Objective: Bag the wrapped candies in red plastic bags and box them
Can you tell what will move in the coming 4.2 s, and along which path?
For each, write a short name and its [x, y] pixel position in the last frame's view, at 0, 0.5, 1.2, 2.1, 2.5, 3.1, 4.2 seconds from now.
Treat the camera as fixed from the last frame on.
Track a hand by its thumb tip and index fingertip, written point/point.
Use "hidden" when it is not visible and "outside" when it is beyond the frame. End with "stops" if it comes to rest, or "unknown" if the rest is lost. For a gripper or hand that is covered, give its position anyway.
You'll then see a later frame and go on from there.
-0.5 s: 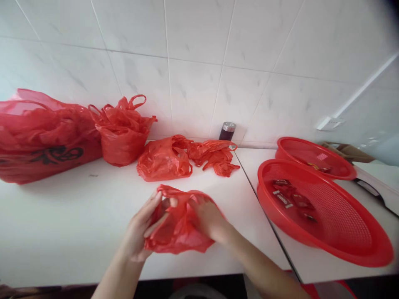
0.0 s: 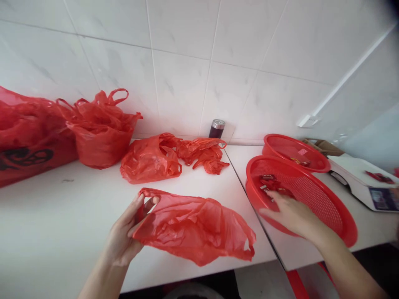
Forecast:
small red plastic bag: [195, 228] [202, 256] [205, 260] [200, 261] [171, 230] [159, 231] [142, 205]
large red plastic colander: [300, 201] [249, 198] [263, 213] stops
handful of wrapped candies: [273, 187] [273, 187] [251, 218] [198, 214] [183, 218] [162, 223] hidden
left hand: [142, 199]/[147, 199] [158, 209]/[162, 211] [166, 216]/[166, 220] [158, 195]/[159, 188] [139, 207]/[138, 198] [124, 228]/[124, 216] [38, 167]/[53, 148]
right hand: [261, 207]/[263, 195] [234, 178]/[232, 166] [259, 248]/[237, 203] [200, 228]/[195, 204] unknown

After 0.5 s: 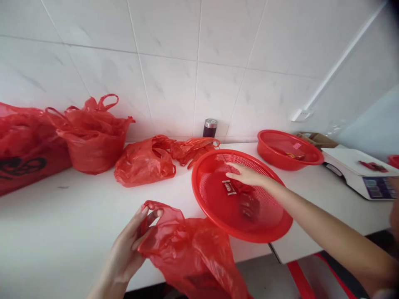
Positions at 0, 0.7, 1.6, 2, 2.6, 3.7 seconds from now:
small red plastic bag: [190, 253] [192, 258] [185, 258] [156, 229] [145, 231] [124, 207]
large red plastic colander: [241, 195] [254, 208] stops
handful of wrapped candies: [241, 196] [246, 214] [183, 212] [168, 218] [149, 224] hidden
left hand: [149, 211]/[152, 213] [157, 217]/[156, 221] [146, 196]/[147, 189] [125, 209]/[124, 201] [109, 230]/[111, 219] [14, 174]/[30, 156]
right hand: [225, 176]/[224, 164] [253, 244]/[232, 200] [183, 226]/[180, 203] unknown

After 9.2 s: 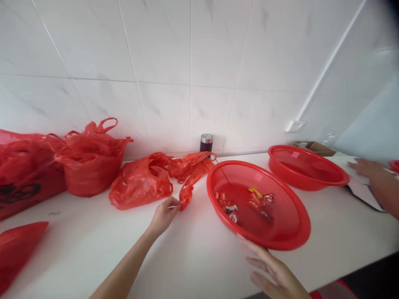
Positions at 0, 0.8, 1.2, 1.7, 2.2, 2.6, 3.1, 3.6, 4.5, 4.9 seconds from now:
small red plastic bag: [189, 189] [158, 239] [143, 288] [148, 259] [159, 262] [183, 287] [197, 277] [193, 273] [189, 261] [192, 257]
handful of wrapped candies: [227, 208] [227, 208] [227, 208] [227, 208] [227, 208] [227, 208] [221, 203] [221, 206] [214, 193] [218, 172]
left hand: [181, 205]/[181, 208] [104, 266]/[106, 264] [136, 257]/[146, 252] [128, 260]/[132, 257] [120, 280]/[124, 263] [132, 265]/[139, 244] [147, 268]/[145, 278] [141, 261]/[136, 264] [136, 251]/[135, 259] [140, 239]/[147, 229]

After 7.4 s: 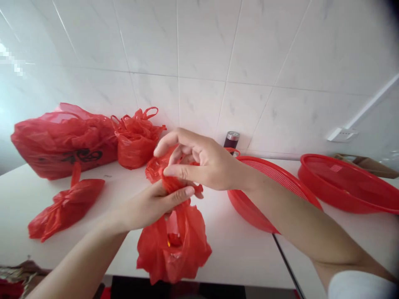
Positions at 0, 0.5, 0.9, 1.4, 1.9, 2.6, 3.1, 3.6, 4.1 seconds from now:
small red plastic bag: [175, 237] [165, 217] [173, 222] [167, 220] [170, 215] [165, 213] [157, 213] [104, 205] [39, 195]
left hand: [189, 193]/[190, 185] [175, 196]/[179, 204] [162, 192]/[174, 186] [123, 229]/[132, 234] [148, 196]/[150, 203] [130, 205]/[133, 212] [146, 203]/[149, 200] unknown
right hand: [172, 176]/[165, 165] [178, 204]/[176, 197] [171, 191]/[165, 193] [201, 187]/[208, 197] [186, 200]/[194, 199] [191, 202]/[197, 201] [199, 194]/[201, 190] [204, 183]/[205, 177] [205, 175]/[206, 168]

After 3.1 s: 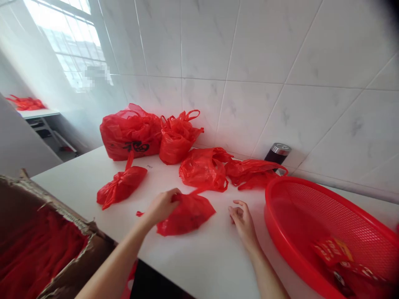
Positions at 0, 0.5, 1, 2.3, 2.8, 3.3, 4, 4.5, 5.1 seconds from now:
small red plastic bag: [186, 213] [146, 191] [109, 171] hidden hidden hidden hidden hidden hidden
small red plastic bag: [252, 174] [252, 174] [251, 170] [226, 230] [234, 251] [245, 243] hidden hidden [292, 248]
smaller red plastic colander: [334, 245] [334, 245] [334, 245] [334, 245] [334, 245] [334, 245] [334, 245] outside outside
right hand: [231, 207]/[233, 203] [237, 195]/[239, 188] [238, 186]/[241, 179] [273, 270]/[268, 264] [225, 272]/[218, 251] [376, 275]/[365, 257] [374, 229]/[371, 213] outside outside

